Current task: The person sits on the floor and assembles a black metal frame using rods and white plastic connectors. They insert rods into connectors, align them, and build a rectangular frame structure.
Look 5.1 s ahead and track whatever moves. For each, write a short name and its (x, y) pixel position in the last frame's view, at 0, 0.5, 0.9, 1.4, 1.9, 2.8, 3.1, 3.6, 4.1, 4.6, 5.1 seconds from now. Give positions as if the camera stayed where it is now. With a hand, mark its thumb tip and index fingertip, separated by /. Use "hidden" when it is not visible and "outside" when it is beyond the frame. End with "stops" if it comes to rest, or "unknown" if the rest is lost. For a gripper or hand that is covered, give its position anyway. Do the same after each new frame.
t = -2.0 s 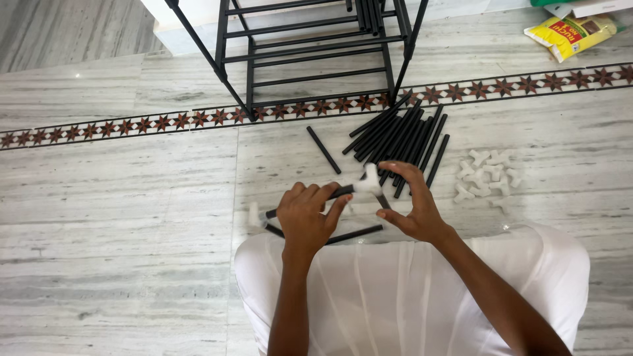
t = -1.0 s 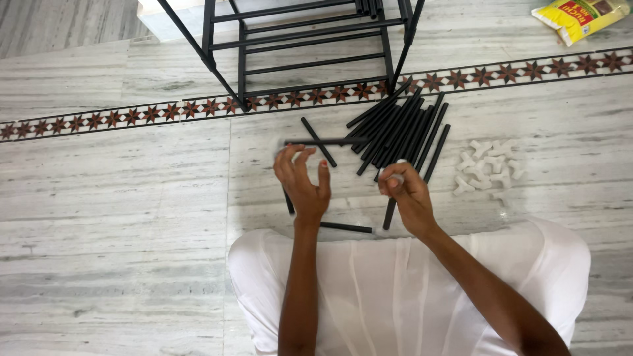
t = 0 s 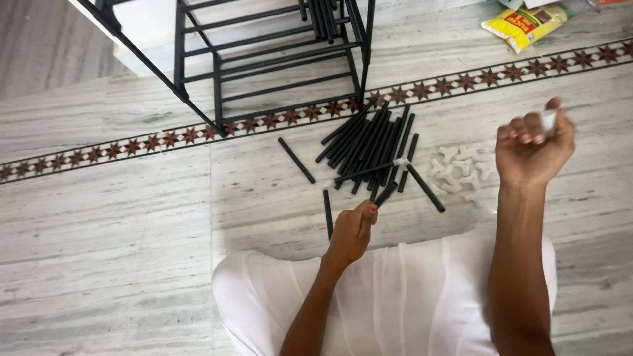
short black rod: (425, 188) (311, 130) (261, 167) (266, 160) (294, 125) (312, 130) (305, 154) (279, 197) (250, 245) (308, 235) (318, 209)
short black rod: (376, 204) (294, 203) (298, 192) (273, 198) (260, 221) (344, 213) (376, 225) (323, 221) (277, 221) (277, 215) (267, 221)
short black rod: (328, 215) (331, 223) (334, 231) (318, 242) (334, 234) (371, 210) (377, 215) (344, 199) (279, 208) (276, 203) (275, 216)
short black rod: (366, 171) (274, 174) (271, 217) (297, 198) (323, 178) (302, 198) (312, 224) (317, 236) (323, 249) hidden hidden
white plastic connector: (547, 121) (451, 145) hidden hidden hidden hidden hidden hidden hidden hidden hidden
white plastic connector: (327, 246) (323, 249) (353, 205) (333, 212) (321, 259) (409, 169) (402, 169) (476, 148) (455, 153) hidden hidden
white plastic connector: (329, 184) (268, 216) (288, 217) (312, 217) (336, 218) (334, 243) (333, 250) (336, 238) (338, 224) (329, 217) (323, 252)
white plastic connector: (401, 162) (282, 133) (257, 198) (284, 168) (312, 138) (290, 164) (290, 193) (303, 210) (317, 228) (330, 247) (346, 231)
left hand: (369, 206)/(368, 224) (287, 197)/(309, 204) (284, 189)/(301, 188) (252, 199)/(272, 193) (230, 209)/(252, 223) (352, 213)/(350, 203) (388, 218)/(381, 203) (342, 213)/(353, 222) (256, 199)/(264, 201) (252, 198)/(260, 196) (245, 197)/(263, 206)
right hand: (558, 104)/(548, 99) (443, 149)/(448, 142) (371, 181)/(363, 170) (327, 223)/(331, 214) (310, 281)/(318, 258) (417, 157)/(418, 165) (406, 160)/(410, 165) (486, 129)/(485, 129) (442, 162)/(456, 145) (336, 222)/(322, 215) (303, 267)/(318, 269)

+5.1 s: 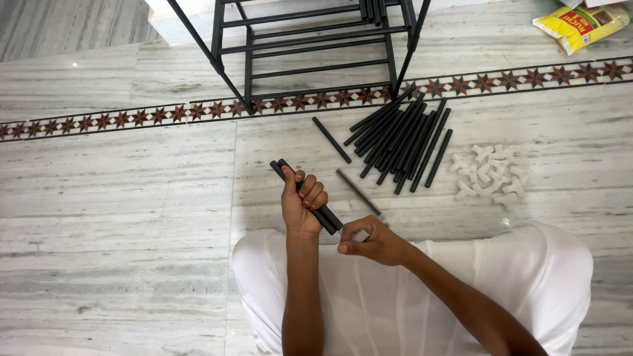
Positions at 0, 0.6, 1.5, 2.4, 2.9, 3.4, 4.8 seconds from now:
short black rod: (358, 193) (349, 174) (339, 189) hidden hidden hidden (424, 253)
short black rod: (303, 198) (296, 197) (327, 200) (333, 184) (406, 223) (419, 221) (390, 211)
short black rod: (311, 194) (302, 195) (333, 193) (339, 182) (401, 214) (427, 213) (394, 205)
short black rod: hidden (412, 211) (437, 186) (433, 161) (467, 154) (516, 166) (441, 169)
white plastic connector: (358, 236) (480, 186) (521, 160) hidden hidden hidden hidden
white plastic connector: (384, 220) (364, 220) (380, 219) (416, 216) (432, 207) (443, 222) (405, 202)
left hand: (284, 171)/(301, 183) (309, 178)/(317, 182) (309, 179)/(332, 185) (354, 172)/(355, 173) (441, 226)/(426, 213) (452, 234)/(440, 230) (414, 200)/(389, 213)
right hand: (336, 248)/(349, 253) (511, 168)/(484, 194) (532, 142)/(519, 152) (432, 153)/(423, 172) (486, 147)/(461, 155) (541, 165)/(504, 178) (465, 144)/(445, 160)

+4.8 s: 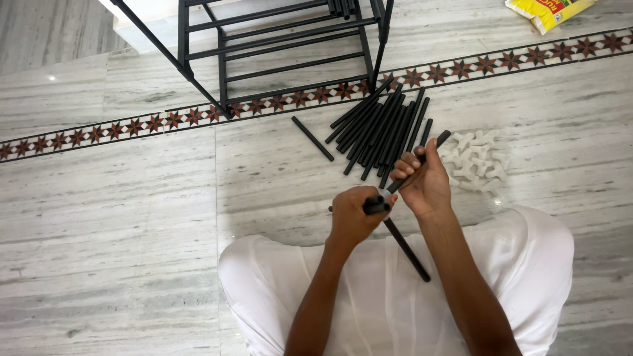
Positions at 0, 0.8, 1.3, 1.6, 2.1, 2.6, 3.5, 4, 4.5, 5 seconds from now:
short black rod: (405, 247) (423, 251) (421, 214) (381, 210) (328, 209) (356, 263) (356, 227) (369, 213) (442, 147) (435, 151)
short black rod: (370, 208) (387, 218) (361, 186) (329, 189) (276, 188) (265, 198) (298, 218) (308, 187) (347, 201) (347, 137)
short black rod: (374, 201) (382, 210) (368, 186) (335, 189) (283, 184) (268, 196) (307, 224) (311, 181) (355, 201) (356, 147)
short black rod: (418, 162) (436, 164) (380, 143) (355, 136) (313, 139) (299, 139) (358, 235) (360, 221) (429, 165) (429, 169)
white plastic connector: (385, 197) (401, 202) (375, 179) (343, 179) (298, 183) (270, 186) (327, 222) (337, 186) (417, 109) (409, 116)
left hand: (392, 195)/(370, 209) (413, 209)/(386, 219) (380, 181)/(372, 194) (346, 177)/(342, 195) (299, 171)/(291, 199) (264, 171)/(266, 185) (330, 224)/(319, 221) (321, 168)/(327, 172) (342, 167)/(342, 168) (362, 131)/(346, 112)
right hand: (440, 136)/(421, 152) (468, 141)/(442, 164) (398, 111)/(387, 132) (367, 99)/(352, 114) (323, 215)/(321, 211) (347, 275)/(336, 257) (340, 234)/(342, 237) (348, 198)/(338, 208) (425, 135)/(414, 135) (419, 139)/(410, 142)

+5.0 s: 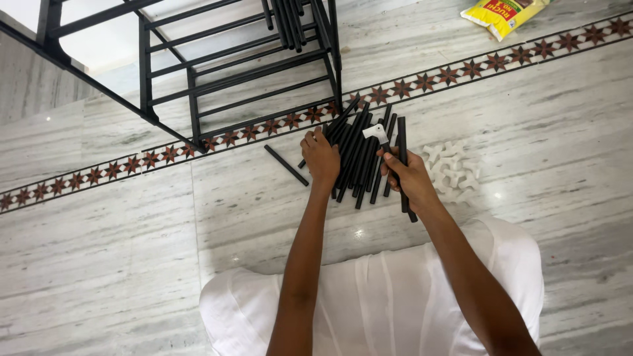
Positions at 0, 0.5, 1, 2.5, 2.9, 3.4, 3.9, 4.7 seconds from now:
short black rod: (404, 165) (335, 250) (332, 242) (327, 228) (321, 219) (400, 179) (377, 172) hidden
short black rod: (330, 163) (340, 182) stops
short black rod: (400, 184) (336, 267) (332, 257) (333, 250) (326, 229) (400, 191) (366, 180) hidden
white plastic connector: (375, 133) (314, 215) (313, 206) (293, 203) (294, 198) (271, 201) (305, 202) (444, 166)
left hand: (336, 147)/(318, 129) (320, 212)/(318, 204) (317, 211)/(314, 207) (293, 190)/(294, 180) (295, 193)/(296, 184) (270, 193)/(273, 190) (294, 202)/(304, 193) (340, 211)/(343, 206)
right hand: (387, 155)/(379, 158) (319, 232)/(313, 237) (317, 230)/(312, 234) (309, 223)/(308, 234) (308, 218)/(316, 224) (383, 176)/(386, 167) (368, 166)/(383, 149) (435, 180)/(441, 160)

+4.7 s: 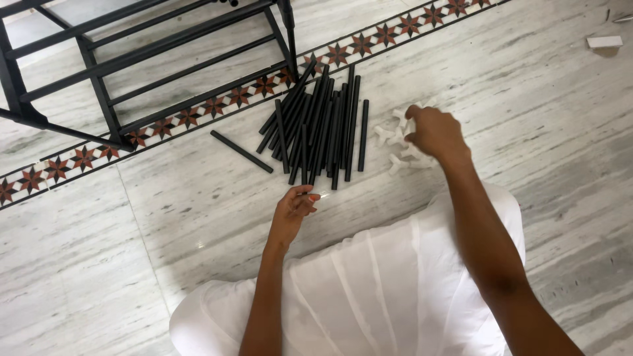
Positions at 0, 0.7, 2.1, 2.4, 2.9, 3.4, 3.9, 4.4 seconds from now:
left hand: (312, 195)/(312, 187) outside outside (296, 208)/(302, 204) (308, 206)/(314, 201) (288, 201)/(303, 200) (272, 191)/(268, 189) (278, 173)/(257, 166)
right hand: (404, 141)/(408, 118) outside (429, 316)/(387, 289) (350, 158)/(338, 144) (349, 166)/(339, 155) (337, 183)/(320, 182) (372, 164)/(379, 163) (360, 180)/(370, 181)

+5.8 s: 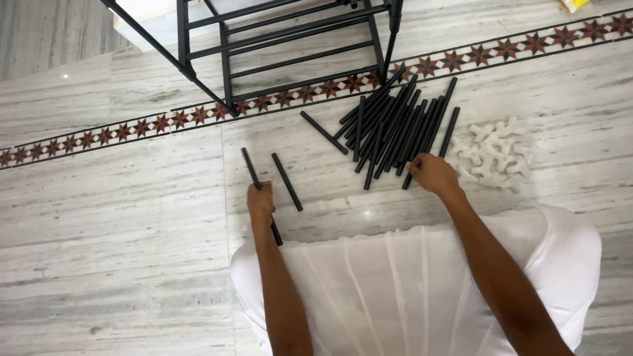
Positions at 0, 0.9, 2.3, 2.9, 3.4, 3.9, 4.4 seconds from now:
long black rod: (262, 196) (308, 153) (303, 179) (283, 165) (299, 142) (304, 142) (306, 151)
long black rod: (440, 119) (440, 119) (440, 119) (440, 119) (440, 119) (439, 130) (426, 147)
left hand: (272, 178)/(270, 184) (310, 144)/(313, 144) (311, 180)/(311, 173) (290, 167)/(265, 152) (296, 164)/(283, 146) (323, 173)/(318, 164) (324, 179)/(313, 172)
right hand: (407, 169)/(414, 171) (403, 167)/(411, 170) (468, 153)/(477, 153) (431, 163)/(438, 163) (406, 171)/(425, 181) (416, 165)/(420, 184) (402, 176)/(414, 191)

